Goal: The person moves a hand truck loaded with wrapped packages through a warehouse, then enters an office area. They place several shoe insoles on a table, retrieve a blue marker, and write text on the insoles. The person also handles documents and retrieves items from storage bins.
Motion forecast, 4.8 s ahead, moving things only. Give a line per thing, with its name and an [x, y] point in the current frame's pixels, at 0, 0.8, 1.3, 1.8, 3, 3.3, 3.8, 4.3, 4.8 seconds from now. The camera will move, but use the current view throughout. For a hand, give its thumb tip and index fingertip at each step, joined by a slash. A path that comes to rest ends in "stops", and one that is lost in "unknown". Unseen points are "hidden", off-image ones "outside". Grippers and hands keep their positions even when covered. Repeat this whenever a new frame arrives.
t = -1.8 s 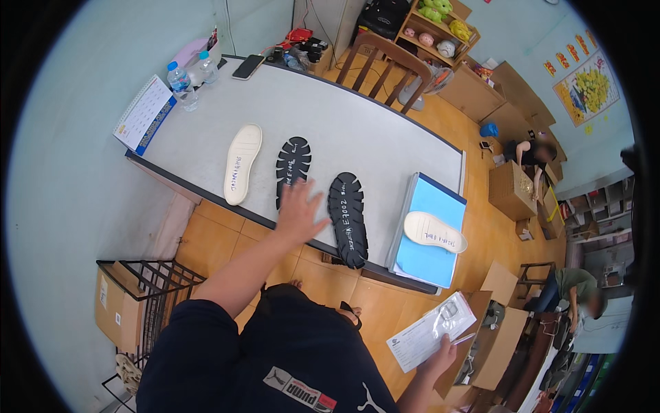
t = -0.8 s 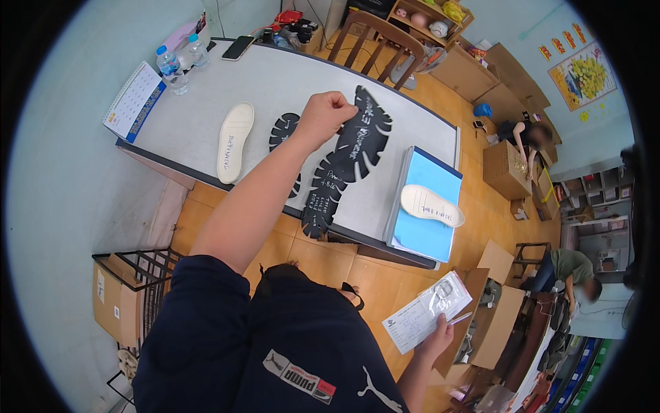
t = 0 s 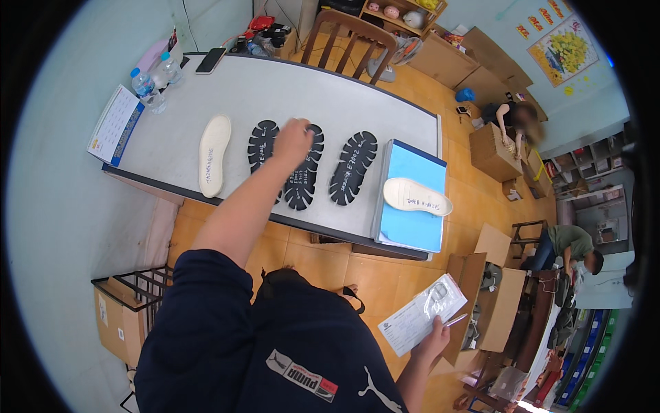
black rubber sole marked E7002: [353, 167] [340, 171] [340, 174] [340, 174] [340, 174] [340, 174] [323, 169] outside [474, 98]
white insole with blue handwriting: [213, 155] [213, 155] [213, 155] [213, 151] [408, 252] [429, 280] [460, 304] [470, 320] [385, 361]
paper slip with bagged metal buckle: [422, 315] [422, 310] [416, 296] [421, 281] [396, 291] [416, 297] [440, 322] [447, 334] [353, 368]
light blue pen: [454, 320] [454, 314] [449, 298] [456, 283] [428, 280] [454, 295] [468, 323] [475, 342] [388, 389]
left hand: [312, 136]/[308, 131] [338, 220]/[334, 215] [308, 237]/[300, 233] [219, 162]/[205, 158] [380, 291]/[385, 253] [372, 247]/[372, 212] [330, 162]/[324, 155] [487, 14]/[492, 4] [452, 34]/[486, 40]
right hand: [438, 318]/[438, 311] [438, 312]/[437, 306] [432, 298]/[431, 290] [439, 282]/[438, 272] [410, 278]/[415, 263] [437, 292]/[444, 274] [459, 315]/[462, 307] [465, 333]/[472, 324] [382, 376]/[396, 366]

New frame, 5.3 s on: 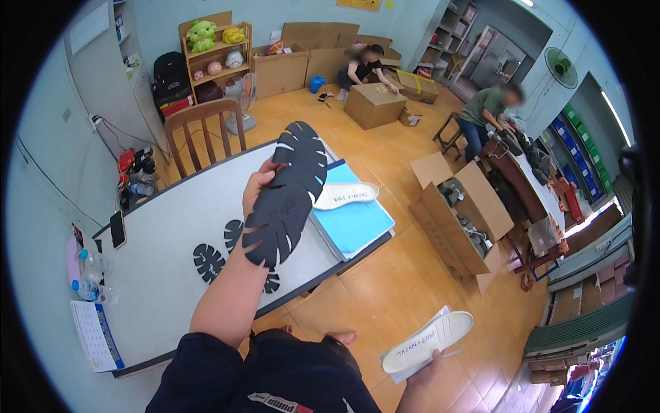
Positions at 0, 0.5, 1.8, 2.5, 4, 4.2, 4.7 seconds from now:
black rubber sole marked E7002: [286, 194] [254, 199] hidden [260, 196] [275, 232] stops
white insole with blue handwriting: [427, 342] [417, 344] [423, 348] [421, 361] [368, 275] [353, 237] [322, 195]
paper slip with bagged metal buckle: [415, 366] [393, 367] [364, 345] [390, 381] [373, 325] [378, 330] [370, 334]
light blue pen: [451, 353] hidden [438, 366] hidden [426, 331] [437, 336] [444, 336]
left hand: [271, 171]/[283, 152] [238, 182]/[264, 154] [330, 351]/[335, 350] [263, 170]/[274, 156] [350, 270]/[351, 274] [336, 233]/[338, 235] [311, 193]/[307, 189]
right hand: [436, 353]/[439, 335] [427, 355]/[433, 339] [427, 358]/[429, 351] [427, 372]/[431, 360] [408, 325]/[412, 316] [421, 331]/[426, 322] [431, 332]/[432, 326]

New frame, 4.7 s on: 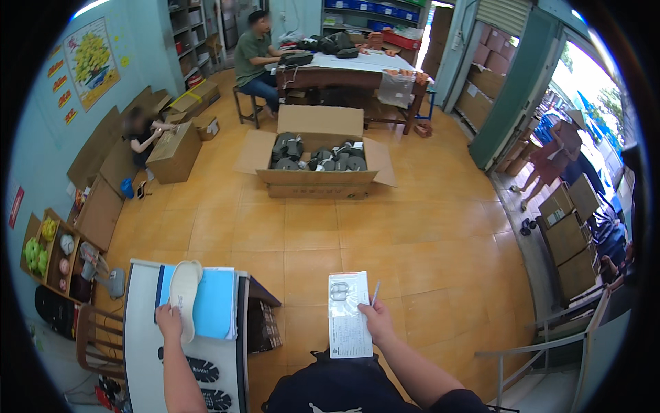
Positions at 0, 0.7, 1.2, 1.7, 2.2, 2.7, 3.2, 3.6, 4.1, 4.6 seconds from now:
paper slip with bagged metal buckle: [350, 314] [328, 312] [307, 340] [304, 358] [304, 358] [304, 358] [310, 356] [326, 330] [372, 297] [304, 327]
light blue pen: [374, 295] [368, 307] [305, 352] [309, 353] [357, 375] [396, 346] [388, 346] [381, 345] [368, 326] [350, 299]
left hand: [175, 309]/[172, 308] [172, 300]/[169, 297] [221, 378]/[223, 365] [271, 408]/[274, 403] [307, 405]/[303, 403] [331, 370]/[313, 375] [327, 362]/[313, 365] [330, 351]/[345, 338] [370, 326]/[366, 314] [323, 348]/[313, 331]
right hand: [359, 306]/[356, 299] [350, 317]/[347, 312] [292, 362]/[290, 360] [307, 367]/[306, 366] [358, 382]/[360, 383] [395, 350]/[396, 351] [392, 343]/[393, 344] [384, 352]/[380, 350] [386, 292]/[381, 288] [360, 307]/[354, 304]

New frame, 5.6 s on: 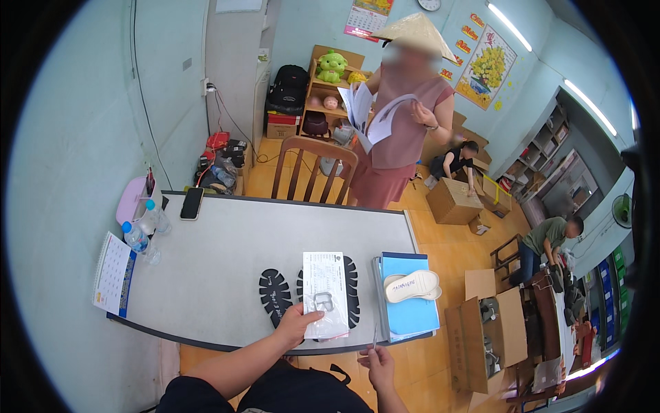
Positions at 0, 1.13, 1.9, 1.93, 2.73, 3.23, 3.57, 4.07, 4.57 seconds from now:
white insole with blue handwriting: [411, 285] [411, 285] [411, 285] [411, 285] [411, 287] [404, 286] [398, 280] [426, 282] hidden
paper slip with bagged metal buckle: [325, 294] [410, 319] [404, 323] [404, 323] [402, 318] [402, 318] [402, 318] hidden hidden
light blue pen: [374, 339] [431, 359] [416, 346] [412, 346] hidden hidden hidden hidden hidden
left hand: [322, 314]/[325, 305] [389, 320]/[388, 308] [377, 325]/[373, 319] [377, 325]/[372, 321] [386, 295]/[383, 289] [400, 289]/[398, 270] [395, 286]/[391, 262] [431, 390]/[432, 382] [451, 396]/[448, 392]
right hand: [372, 350]/[367, 347] [429, 365]/[427, 362] [418, 340]/[415, 342] [417, 337]/[413, 340] [410, 315]/[404, 319] [396, 390]/[390, 393] outside outside outside

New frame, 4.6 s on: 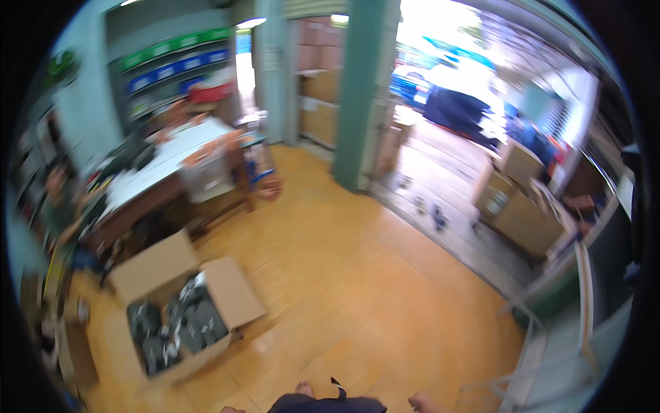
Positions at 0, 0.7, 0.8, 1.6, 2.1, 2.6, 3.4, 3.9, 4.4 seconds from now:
left hand: [241, 411]/[237, 412] [284, 245]/[282, 252] [277, 246]/[273, 252] [291, 158]/[287, 163] [267, 158]/[267, 162] [253, 135]/[252, 140] [221, 99]/[223, 104] [221, 99]/[222, 102] [224, 93]/[224, 97]
right hand: [408, 398]/[410, 399] [391, 221]/[392, 226] [386, 199]/[387, 204] [341, 157]/[344, 160] [313, 133]/[316, 135] [293, 126]/[296, 128] [260, 109]/[263, 110] [252, 108]/[254, 109] [256, 108]/[257, 109]

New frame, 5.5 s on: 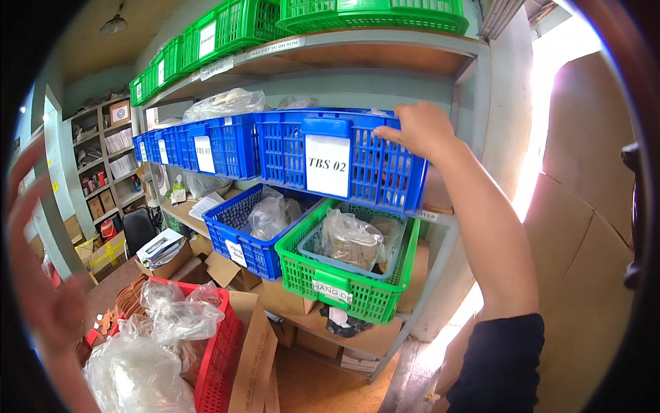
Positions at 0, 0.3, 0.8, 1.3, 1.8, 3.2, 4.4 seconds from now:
blue plastic crate labeled TBS 02: [338, 157] [358, 181] [333, 177] [326, 172] [323, 176] [318, 174] hidden
white insole with small dark markings: hidden hidden [290, 151] [290, 151] [278, 165] [321, 80] [26, 242]
left hand: [139, 245]/[105, 134] [361, 194]/[366, 98] [357, 246]/[332, 220] [358, 264]/[332, 249] [360, 268]/[340, 255] [372, 236]/[342, 207] unknown
right hand: [379, 133]/[407, 129] [385, 162]/[418, 148] [410, 191]/[415, 164] [409, 196]/[409, 169] [304, 164]/[302, 158] [322, 50]/[328, 48] [134, 399]/[100, 289]

